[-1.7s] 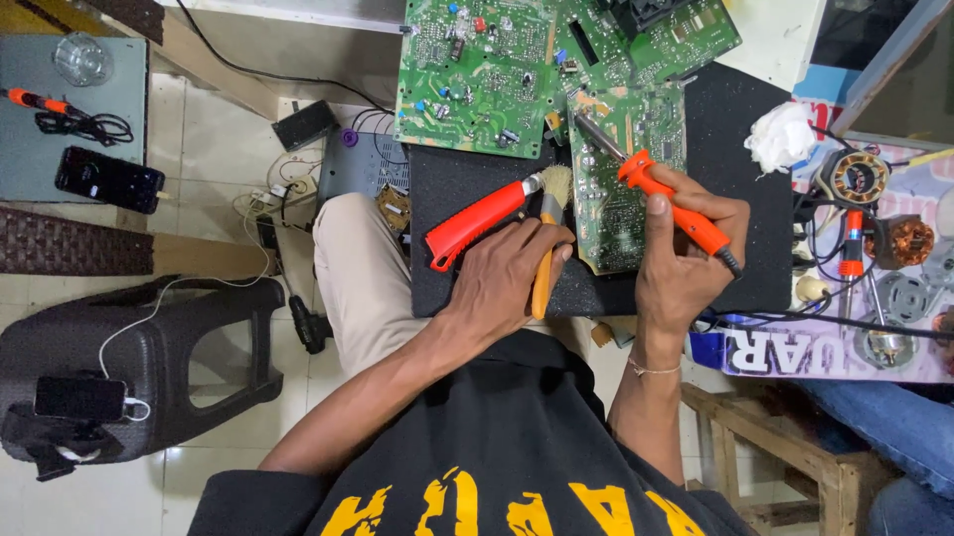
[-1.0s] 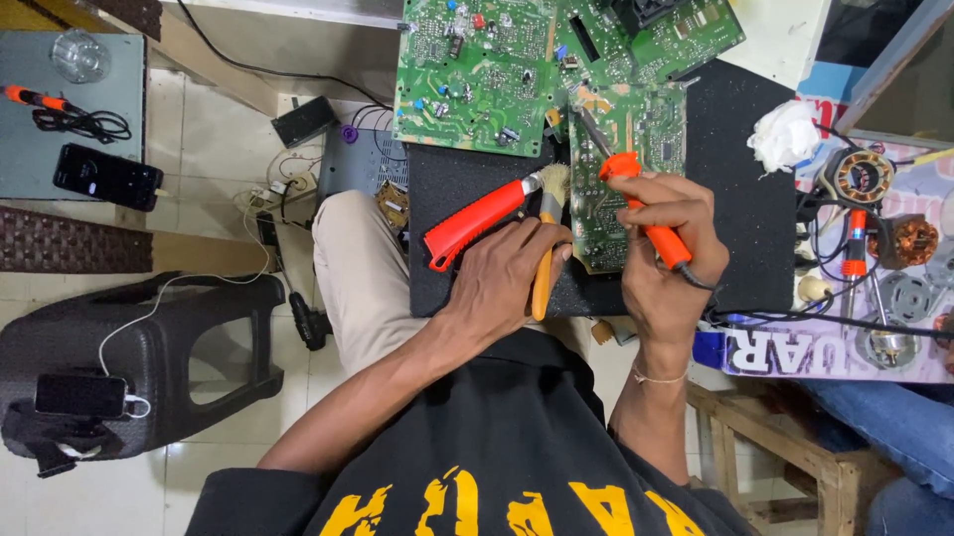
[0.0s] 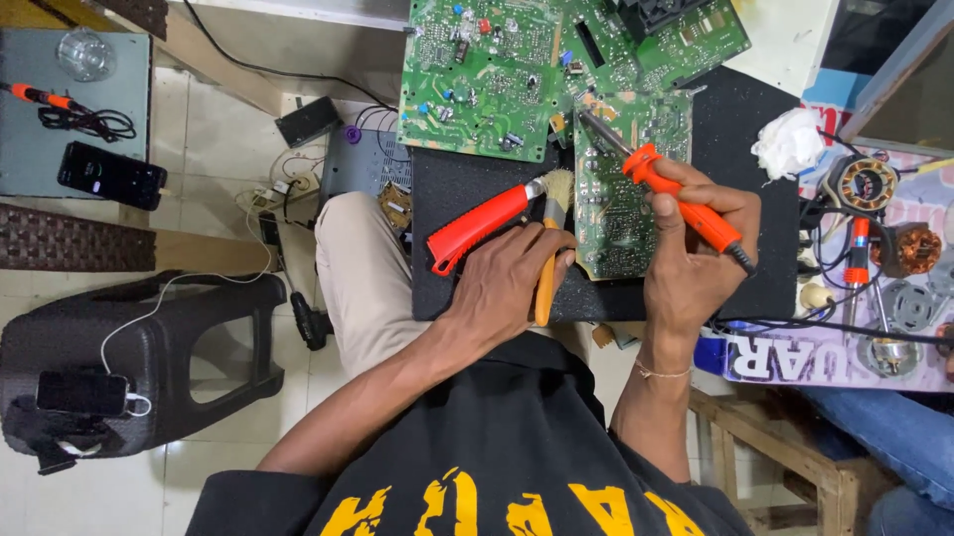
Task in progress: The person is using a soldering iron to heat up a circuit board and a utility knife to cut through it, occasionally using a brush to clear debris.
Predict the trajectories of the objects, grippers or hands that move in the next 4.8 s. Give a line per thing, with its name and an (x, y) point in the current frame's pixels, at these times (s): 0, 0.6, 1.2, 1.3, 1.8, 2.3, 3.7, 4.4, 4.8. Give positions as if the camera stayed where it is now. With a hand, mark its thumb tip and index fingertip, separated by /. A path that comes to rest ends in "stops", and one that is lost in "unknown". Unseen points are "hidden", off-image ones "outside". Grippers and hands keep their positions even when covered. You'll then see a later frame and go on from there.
orange-handled soldering iron: (647, 168) (660, 169) (645, 171) (645, 171) (640, 173) (640, 176) (645, 178) (632, 177) (628, 178)
right hand: (662, 188)/(686, 201) (684, 180)/(706, 191) (653, 195)/(679, 205) (650, 197)/(677, 206) (646, 196)/(670, 206) (651, 197)/(678, 206) (659, 204)/(684, 210) (630, 204)/(656, 217) (623, 206)/(644, 216)

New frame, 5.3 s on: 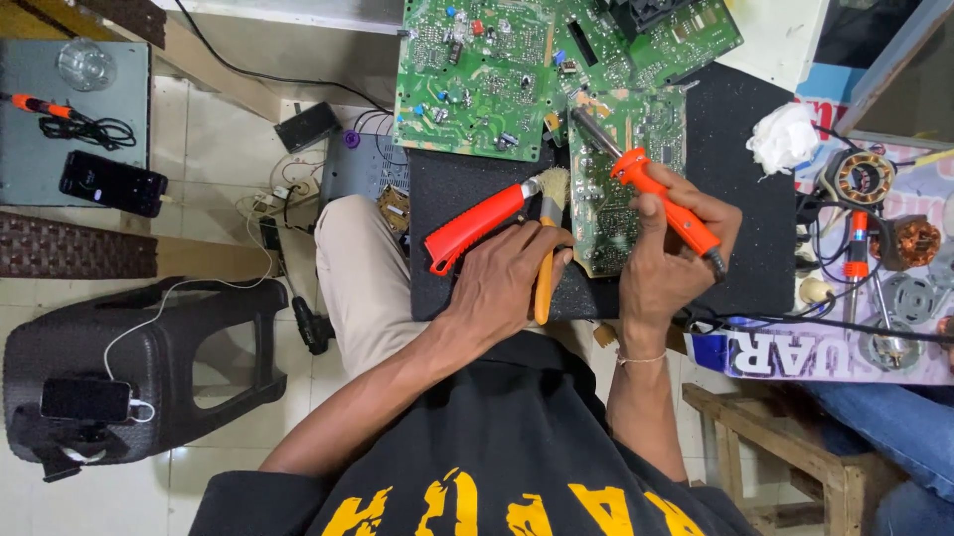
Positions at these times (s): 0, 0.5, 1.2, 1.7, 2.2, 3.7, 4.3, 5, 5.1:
orange-handled soldering iron: (635, 171) (653, 168) (643, 169) (632, 170) (662, 177) (706, 220) (701, 218) stops
small brush with orange wooden handle: (549, 243) (548, 241) (548, 242) (548, 240) (547, 241) (559, 195) (574, 159) (559, 142) (549, 140)
left hand: (568, 254)/(573, 239) (567, 252)/(573, 240) (567, 251)/(572, 238) (564, 252)/(574, 234) (566, 251)/(574, 235) (578, 207)/(590, 192) (587, 163)/(605, 155) (570, 148)/(588, 140) (558, 141)/(579, 133)
right hand: (648, 194)/(671, 200) (684, 185)/(698, 190) (668, 190)/(686, 193) (648, 192)/(670, 196) (696, 199)/(708, 204) (739, 254)/(742, 256) (726, 247)/(733, 251) stops

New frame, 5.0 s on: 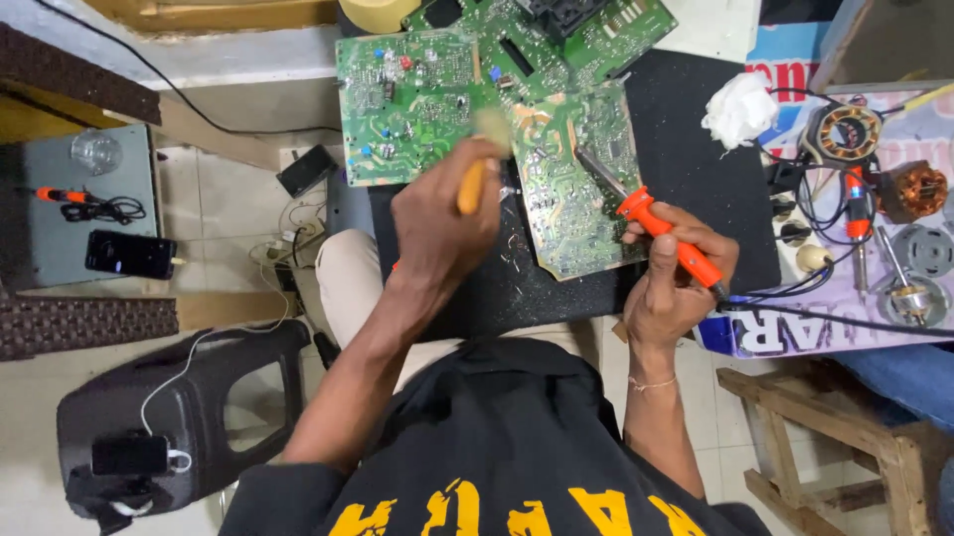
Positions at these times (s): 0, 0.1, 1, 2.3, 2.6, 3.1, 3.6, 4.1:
orange-handled soldering iron: (639, 208) (639, 209) (637, 208) (631, 215) (642, 224) (625, 229) stops
small brush with orange wooden handle: (480, 161) (467, 162) (500, 168) (338, 175) (334, 185) (483, 285) (494, 269) (490, 271)
left hand: (492, 165)/(507, 155) (477, 161)/(494, 150) (511, 170)/(522, 166) (344, 167)/(357, 177) (350, 190)/(334, 156) (529, 270)/(493, 268) (546, 251)/(508, 230) (546, 254)/(507, 238)
right hand: (668, 235)/(679, 236) (667, 234)/(675, 239) (670, 233)/(679, 236) (666, 239)/(676, 241) (672, 252)/(683, 234) (654, 263)/(675, 247) (649, 265)/(669, 247) (656, 256)/(675, 244)

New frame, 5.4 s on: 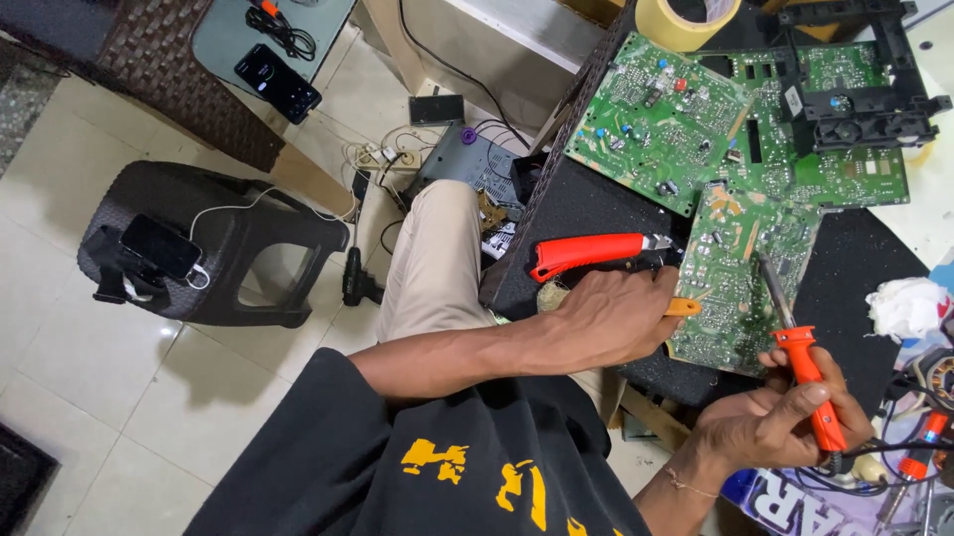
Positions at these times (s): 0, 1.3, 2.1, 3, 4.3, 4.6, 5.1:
orange-handled soldering iron: (796, 344) (804, 358) (830, 360) (816, 332) (828, 278) (820, 275) (810, 275)
left hand: (676, 316)/(654, 294) (686, 334)/(682, 294) (690, 334)/(675, 298) (696, 333)/(679, 296) (700, 328)/(684, 293) stops
right hand: (822, 389)/(833, 390) (831, 395)/(847, 402) (842, 387)/(868, 403) (831, 356)/(852, 370) (845, 306)/(855, 317) (832, 301)/(843, 312) (811, 297)/(821, 314)

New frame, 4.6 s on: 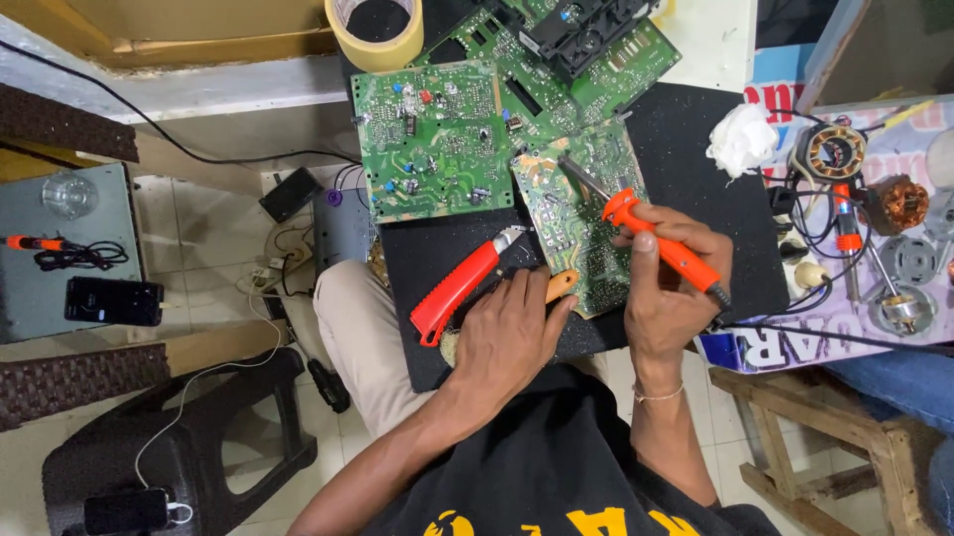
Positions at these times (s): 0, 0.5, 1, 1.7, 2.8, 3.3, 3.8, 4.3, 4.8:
orange-handled soldering iron: (623, 210) (615, 215) (597, 224) (612, 219) (622, 217) (627, 216) stops
right hand: (644, 229)/(661, 229) (627, 235)/(645, 242) (592, 247)/(603, 259) (624, 243)/(640, 248) (635, 239)/(657, 240) (641, 230)/(666, 235) (646, 241)/(665, 237) (657, 244)/(670, 238) (657, 237)/(670, 233)

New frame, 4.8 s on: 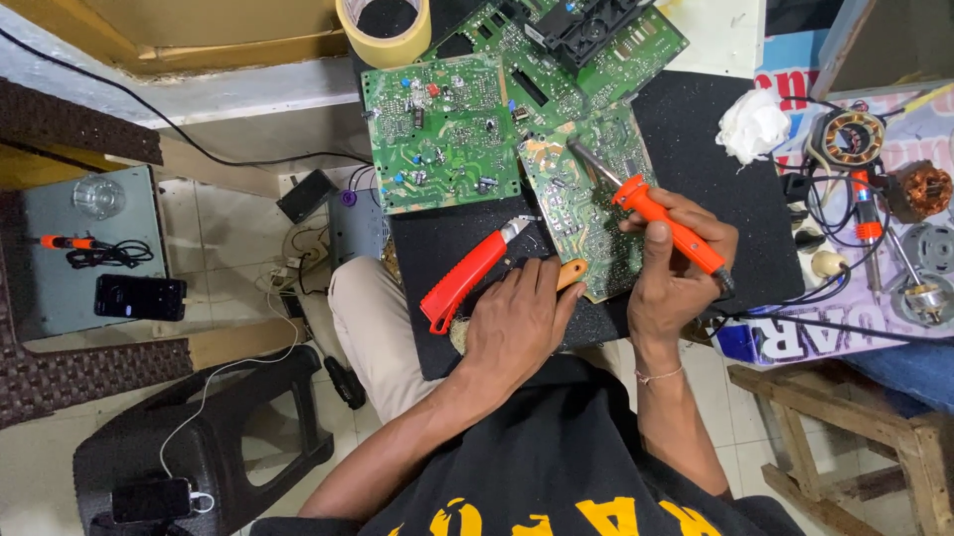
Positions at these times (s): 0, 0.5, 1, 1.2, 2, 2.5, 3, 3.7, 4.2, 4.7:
orange-handled soldering iron: (635, 197) (622, 200) (633, 200) (624, 202) (636, 200) (592, 197) (614, 206) (610, 210) (617, 218) (620, 200)
right hand: (660, 220)/(673, 216) (637, 226)/(656, 227) (657, 228)/(674, 221) (640, 230)/(661, 230) (669, 225)/(681, 223) (589, 227)/(605, 235) (628, 228)/(644, 237) (622, 226)/(640, 238) (636, 237)/(652, 244) (646, 230)/(660, 220)

